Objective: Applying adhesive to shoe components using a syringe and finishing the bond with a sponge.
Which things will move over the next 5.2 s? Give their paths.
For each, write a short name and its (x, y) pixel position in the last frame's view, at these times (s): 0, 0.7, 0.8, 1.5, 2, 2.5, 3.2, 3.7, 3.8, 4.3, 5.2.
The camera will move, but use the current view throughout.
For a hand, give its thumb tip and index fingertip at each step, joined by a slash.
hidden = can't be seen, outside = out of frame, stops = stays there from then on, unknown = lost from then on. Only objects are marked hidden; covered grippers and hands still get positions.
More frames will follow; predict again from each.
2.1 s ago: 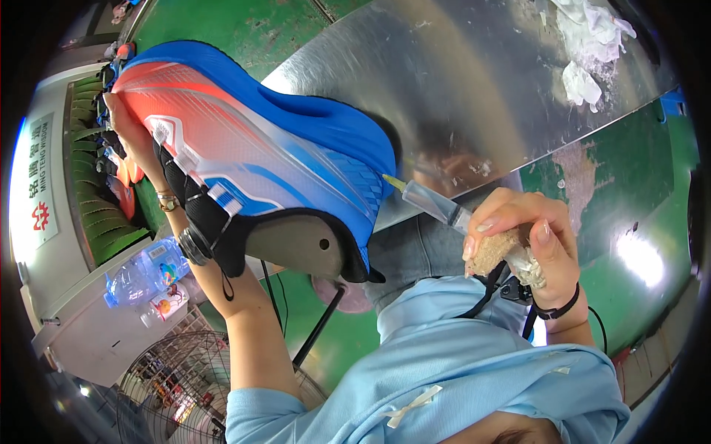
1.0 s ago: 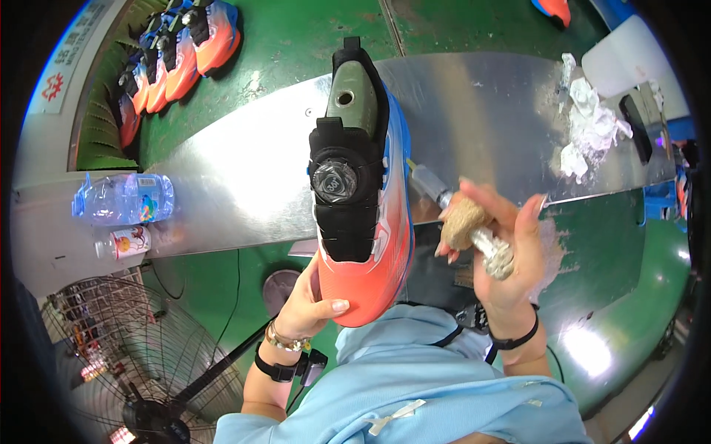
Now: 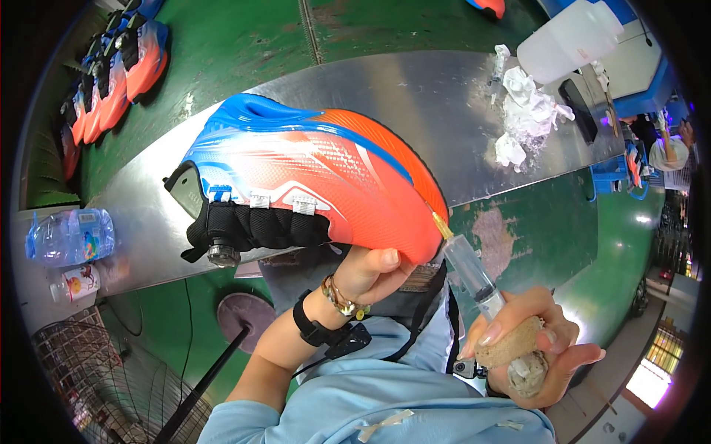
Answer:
clear syringe with yellow needle: (480, 286) (495, 241) (493, 237) (482, 241) (573, 231) (569, 229) (537, 193) (532, 178) (533, 182) (547, 197) (551, 184)
tan sponge: (510, 343) (512, 306) (509, 304) (490, 308) (568, 265) (564, 251) (536, 180) (535, 193) (538, 201) (552, 217) (559, 196)
coral and blue sneaker: (317, 183) (340, 146) (344, 132) (368, 96) (302, 115) (163, 40) stops
coral and blue sneaker: (488, 6) (488, 6) (488, 6) (488, 6) (488, 6) (488, 6) (488, 6) (488, 6) (488, 6) outside (199, 346)
left hand: (388, 256)/(413, 195) (429, 179)/(434, 135) (429, 163)/(434, 129) (422, 117)/(438, 128) (343, 156)/(358, 154) (159, 94)/(162, 89) (257, 130)/(276, 104) (433, 16)/(430, 38) (454, 9)/(451, 37) outside (164, 281)/(95, 207)
right hand: (609, 352)/(544, 341) (589, 347)/(546, 287) (587, 347)/(542, 293) (552, 347)/(475, 324) (585, 298)/(590, 248) (585, 273)/(579, 235) (560, 190)/(541, 168) (560, 206)/(543, 189) (560, 212)/(544, 196) (574, 231)/(555, 209) (598, 217)/(581, 171)

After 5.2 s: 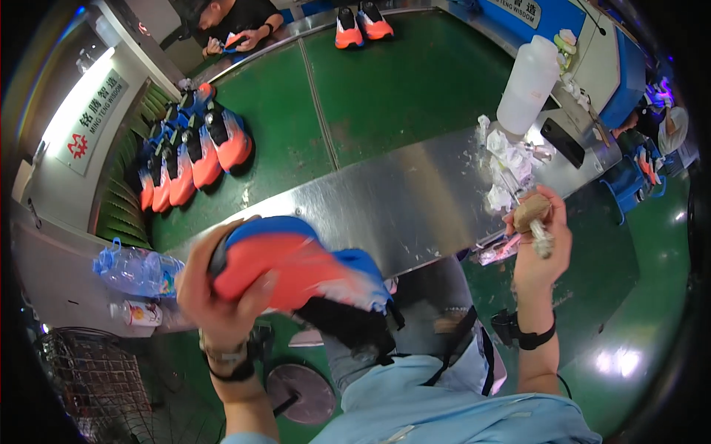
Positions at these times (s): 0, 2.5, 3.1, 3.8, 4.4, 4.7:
clear syringe with yellow needle: (522, 205) (399, 259) (382, 237) (369, 258) (378, 284) (410, 308)
tan sponge: (531, 212) (424, 278) (398, 254) (384, 265) (397, 293) (435, 320)
coral and blue sneaker: (298, 277) (275, 254) (284, 251) (314, 288) (323, 290) (329, 289)
left hand: (271, 270)/(234, 224) (196, 153)/(213, 155) (209, 242)/(221, 241) (294, 357)/(295, 344) (314, 363)/(324, 336) (342, 354)/(361, 324)
right hand: (567, 213)/(545, 186) (452, 258)/(410, 282) (420, 230)/(383, 244) (414, 230)/(376, 245) (426, 255)/(388, 276) (468, 280)/(429, 280)

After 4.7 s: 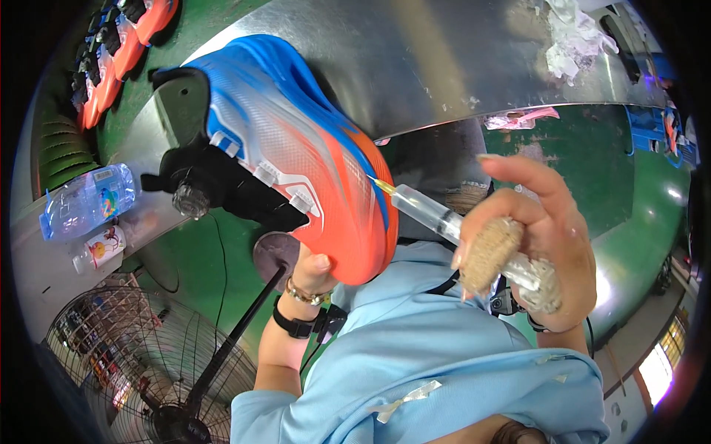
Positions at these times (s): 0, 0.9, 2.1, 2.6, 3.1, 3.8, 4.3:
clear syringe with yellow needle: (444, 222) (537, 183) (592, 112) (611, 110) (610, 116) (623, 111) (582, 113)
tan sponge: (490, 254) (575, 266) (590, 149) (607, 134) (620, 144) (625, 139) (582, 100)
coral and blue sneaker: (294, 161) (330, 89) (238, 83) outside stops
coral and blue sneaker: hidden hidden hidden hidden hidden outside (274, 194)
left hand: (322, 260)/(346, 204) (368, 124)/(409, 81) (244, 141)/(263, 132) outside outside outside (227, 280)/(224, 255)
right hand: (576, 205)/(474, 164) (655, 281)/(624, 238) (617, 177)/(599, 131) (622, 155)/(607, 121) (641, 171)/(618, 136) (645, 200)/(629, 133) (612, 122)/(596, 85)

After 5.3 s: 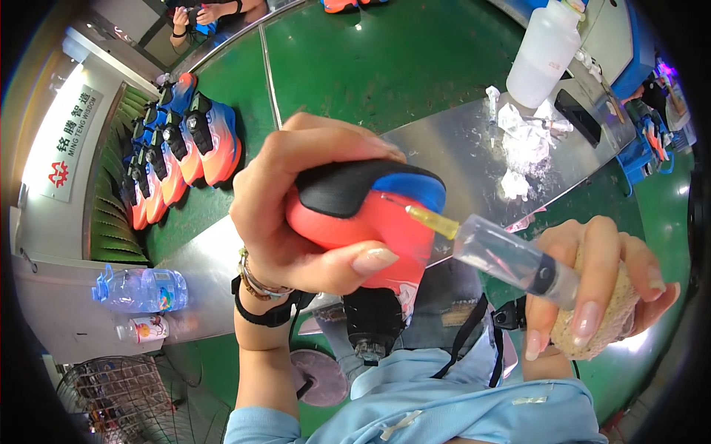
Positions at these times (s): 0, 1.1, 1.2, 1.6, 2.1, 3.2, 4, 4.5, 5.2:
clear syringe with yellow needle: (524, 266) (419, 236) (421, 245) (432, 252) (432, 239) (413, 264) (493, 308) (513, 288) (486, 279)
tan sponge: (600, 314) (458, 254) (459, 263) (463, 271) (453, 261) (436, 279) (526, 347) (533, 341) (487, 332)
coral and blue sneaker: (372, 239) (305, 210) (302, 208) (303, 216) (312, 214) (351, 265) (383, 254) (398, 229) (394, 194)
left hand: (392, 251)/(358, 134) (202, 125)/(210, 97) (195, 119)/(207, 97) (229, 233)/(231, 225) (247, 191)/(245, 179) (332, 344)/(338, 324) (415, 303)/(438, 255) (433, 254)/(455, 219) (428, 194)/(453, 201)
right hand: (665, 285)/(650, 297) (534, 236)/(454, 279) (532, 245)/(457, 287) (522, 260)/(459, 295) (491, 260)/(441, 281) (479, 268)/(441, 288) (531, 342)/(518, 356) (577, 354)/(522, 375) (498, 362)/(474, 353)

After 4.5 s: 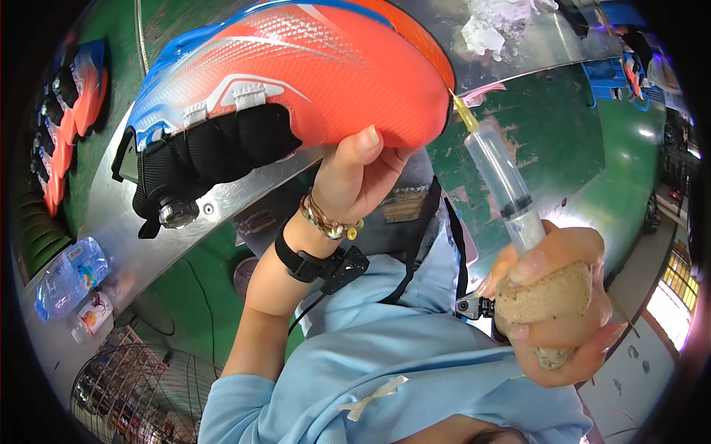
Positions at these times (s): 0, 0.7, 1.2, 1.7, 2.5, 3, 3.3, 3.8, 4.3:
clear syringe with yellow needle: (509, 194) (460, 174) (602, 132) (533, 74) (392, 11) (420, 41) (416, 21) (414, 9) (415, 10)
tan sponge: (542, 296) (464, 272) (588, 173) (537, 66) (382, 17) (428, 21) (430, 8) (440, 0) (437, 4)
coral and blue sneaker: (291, 94) (276, 38) (226, 40) (78, 61) stops
left hand: (356, 129)/(394, 77) (337, 23)/(389, 44) (263, 63)/(292, 67) (161, 192)/(154, 148) (133, 249)/(115, 224) unknown
right hand: (609, 342)/(520, 349) (489, 338)/(443, 303) (595, 218)/(551, 200) (528, 80)/(511, 79) (384, 25)/(370, 30) (431, 32)/(404, 24) (407, 32)/(399, 6) (402, 30)/(411, 3) (405, 26)/outside

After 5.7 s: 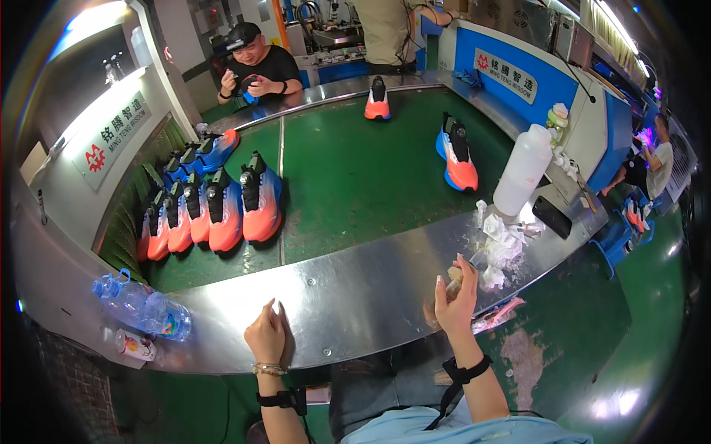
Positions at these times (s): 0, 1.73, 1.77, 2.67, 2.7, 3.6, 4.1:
left hand: (274, 314)/(274, 303) (274, 314)/(274, 304) (274, 314)/(274, 304) (277, 314)/(280, 303) (277, 314)/(281, 303) (276, 314)/(281, 305) (345, 244)/(348, 236)
right hand: (442, 280)/(460, 257) (432, 289)/(454, 271) (432, 289)/(454, 271) (436, 288)/(459, 267) (435, 288)/(458, 267) (434, 289)/(458, 268) (434, 288)/(453, 270)

